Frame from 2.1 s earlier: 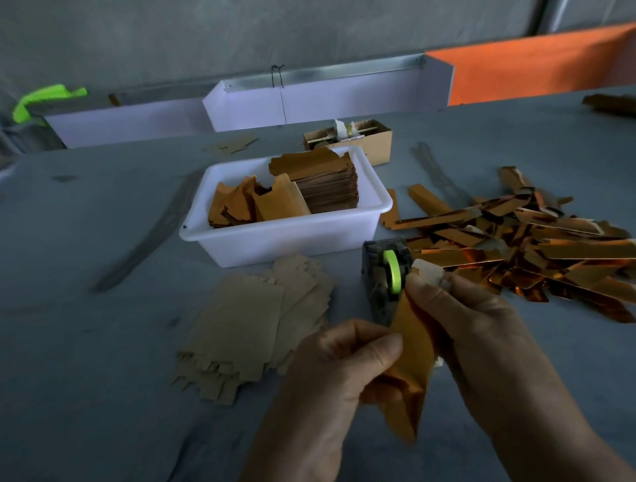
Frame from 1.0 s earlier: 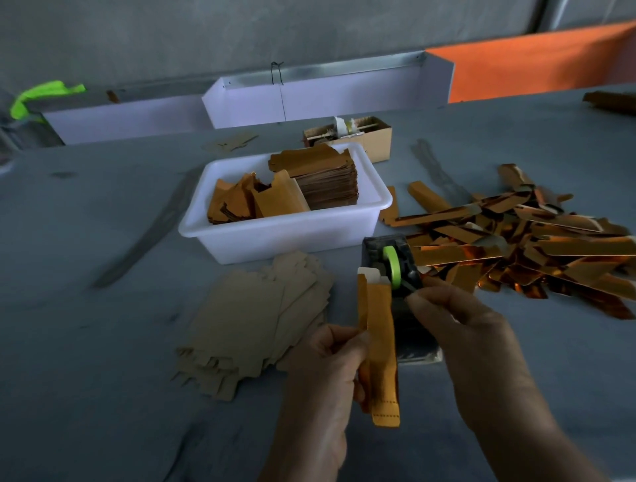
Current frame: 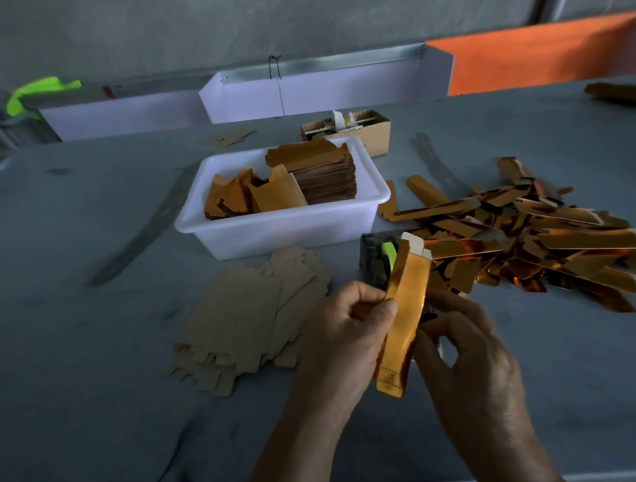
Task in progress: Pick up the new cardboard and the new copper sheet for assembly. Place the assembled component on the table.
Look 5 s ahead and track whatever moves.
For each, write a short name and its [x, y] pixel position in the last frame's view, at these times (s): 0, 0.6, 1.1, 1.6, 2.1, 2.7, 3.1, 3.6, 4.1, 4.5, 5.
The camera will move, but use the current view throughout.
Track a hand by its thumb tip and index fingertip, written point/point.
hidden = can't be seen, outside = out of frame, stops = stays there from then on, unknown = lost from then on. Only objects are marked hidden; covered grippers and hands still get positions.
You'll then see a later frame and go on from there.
copper foil carton blank: [403, 314] [403, 316] [402, 333] [404, 336] [415, 308] [400, 320] [498, 240] [494, 248] stops
copper foil carton blank: [237, 314] [237, 314] [237, 314] [237, 314] [237, 314] [237, 314] [238, 313] [243, 312] [331, 304] [357, 311] [356, 324]
left hand: [397, 297]/[399, 310] [399, 299]/[400, 306] [402, 321]/[414, 325] [408, 317]/[420, 331] [399, 315]/[415, 331] [373, 301]/[373, 296] [275, 323]/[255, 323] [251, 333]/[221, 308] [325, 309]/[340, 303] [342, 309]/[348, 310] [364, 323]/[360, 299]
right hand: [408, 334]/[415, 346] [449, 307]/[452, 316] [408, 329]/[386, 321] [401, 324]/[416, 296] [390, 313]/[424, 289] [392, 306]/[393, 295] [475, 245]/[489, 232] [429, 277]/[420, 265] [371, 300]/[385, 254] [389, 298]/[398, 260] [384, 310]/[373, 293]

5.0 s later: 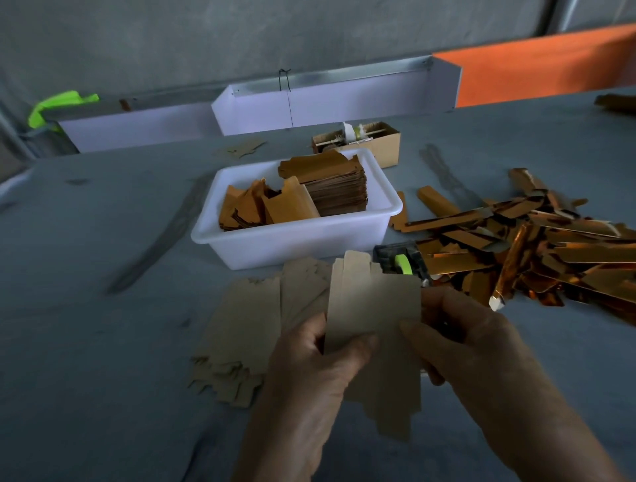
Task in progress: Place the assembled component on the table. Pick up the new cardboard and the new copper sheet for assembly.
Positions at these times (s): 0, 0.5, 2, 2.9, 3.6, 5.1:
copper foil carton blank: [376, 338] [377, 337] [433, 357] [408, 353] [392, 343] [430, 354]
left hand: [381, 337]/[376, 312] [388, 307]/[398, 332] [453, 351]/[442, 342] [399, 346]/[402, 350] [379, 329]/[381, 330] [422, 340]/[434, 344]
right hand: [401, 324]/[390, 307] [387, 317]/[375, 307] [424, 291]/[412, 311] [418, 320]/[416, 328] [430, 339]/[436, 359] [424, 340]/[426, 293]

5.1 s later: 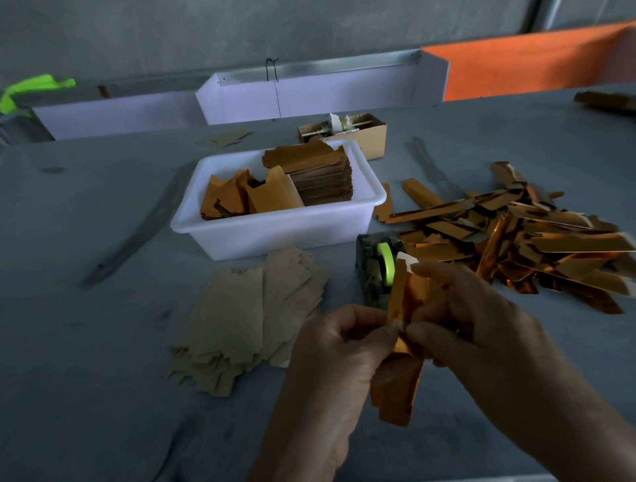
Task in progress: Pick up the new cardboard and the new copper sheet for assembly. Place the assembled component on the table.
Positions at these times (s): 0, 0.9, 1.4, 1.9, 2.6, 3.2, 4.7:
copper foil carton blank: [404, 338] [398, 307] [397, 339] [502, 243] [499, 247] stops
copper foil carton blank: [229, 312] [229, 312] [229, 312] [233, 311] [246, 313] [358, 291] [357, 333]
left hand: [399, 326]/[411, 329] [381, 313]/[396, 322] [384, 316]/[397, 314] [289, 319]/[256, 311] [295, 330]/[292, 321] [399, 372]/[388, 355] [355, 319]/[381, 319]
right hand: [401, 326]/[402, 279] [375, 314]/[419, 289] [386, 320]/[391, 297] [503, 247]/[504, 245] [415, 277]/[405, 257] [370, 303]/[356, 310] [356, 320]/[362, 324]

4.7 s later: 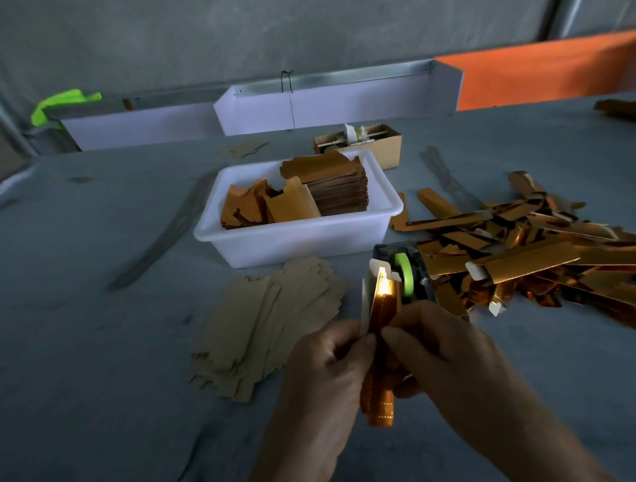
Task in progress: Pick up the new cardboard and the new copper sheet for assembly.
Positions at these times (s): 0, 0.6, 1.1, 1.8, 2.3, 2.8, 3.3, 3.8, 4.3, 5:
copper foil carton blank: [381, 343] [407, 362] [425, 351] [371, 321] [354, 331] [349, 330] [343, 323] [371, 340] [363, 329] [397, 366]
left hand: [375, 329]/[401, 329] [401, 335]/[419, 356] [396, 330]/[406, 320] [372, 325]/[353, 296] [349, 317]/[351, 297] [356, 323]/[351, 301] [363, 323]/[357, 313] [380, 334]/[375, 312] [396, 317]/[387, 333] [402, 353]/[394, 338]
right hand: [378, 330]/[383, 334] [420, 322]/[406, 287] [462, 250]/[412, 285] [414, 308]/[410, 292] [371, 345]/[372, 341] [361, 335]/[385, 322] [343, 364]/[332, 327] [394, 325]/[394, 324] [395, 320]/[384, 326] [399, 316]/[381, 305]

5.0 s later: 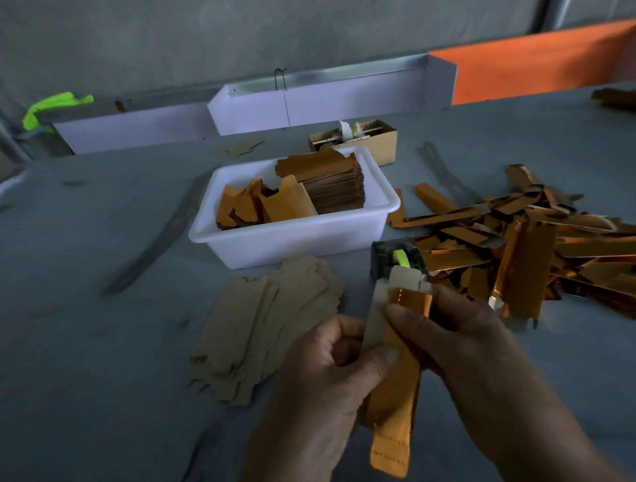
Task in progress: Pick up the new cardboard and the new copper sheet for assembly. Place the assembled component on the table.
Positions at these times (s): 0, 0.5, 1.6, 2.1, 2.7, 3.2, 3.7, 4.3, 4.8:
copper foil carton blank: [397, 368] [411, 339] [411, 354] [413, 360] [398, 377] [398, 377] [411, 381] [412, 386] [422, 379]
left hand: [402, 352]/[394, 337] [402, 336]/[399, 329] [408, 334]/[400, 324] [405, 338]/[399, 344] [393, 354]/[391, 351] [405, 367]/[408, 349] [399, 364]/[415, 361] [413, 369]/[430, 350] [422, 396]/[428, 355]
right hand: [398, 315]/[380, 303] [413, 295]/[407, 290] [429, 301]/[408, 284] [425, 311]/[401, 290] [425, 323]/[418, 312] [437, 323]/[431, 324] [430, 319]/[410, 298] [431, 303]/[411, 307] [433, 272]/[413, 283]

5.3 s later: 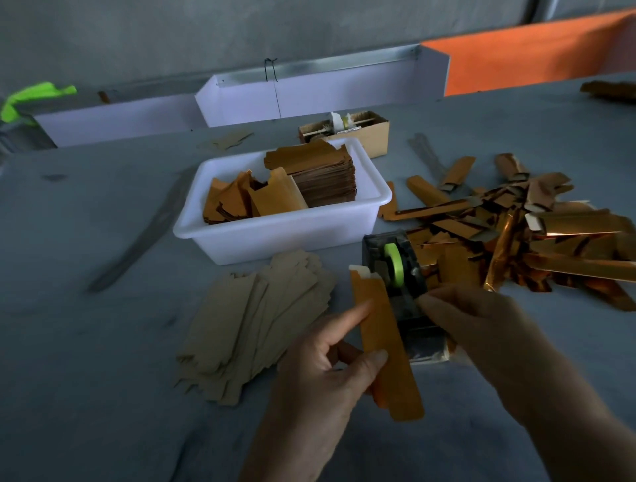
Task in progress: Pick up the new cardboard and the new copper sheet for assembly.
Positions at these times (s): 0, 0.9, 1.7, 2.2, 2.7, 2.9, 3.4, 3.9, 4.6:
copper foil carton blank: [386, 344] [388, 331] [414, 335] [424, 356] [427, 373] [427, 372] [424, 367] [410, 355] [416, 351]
left hand: [387, 354]/[381, 302] [393, 342]/[384, 290] [414, 334]/[415, 276] [427, 354]/[431, 311] [418, 360]/[433, 312] [419, 359]/[443, 311] [412, 347]/[440, 299] [393, 341]/[412, 296] [394, 325]/[391, 287]
right hand: [419, 297]/[415, 308] [419, 318]/[424, 338] [425, 337]/[424, 347] [468, 349]/[433, 337] [420, 347]/[427, 322] [416, 350]/[427, 327] [406, 341]/[425, 325] [408, 331]/[452, 314] [415, 339]/[407, 321]

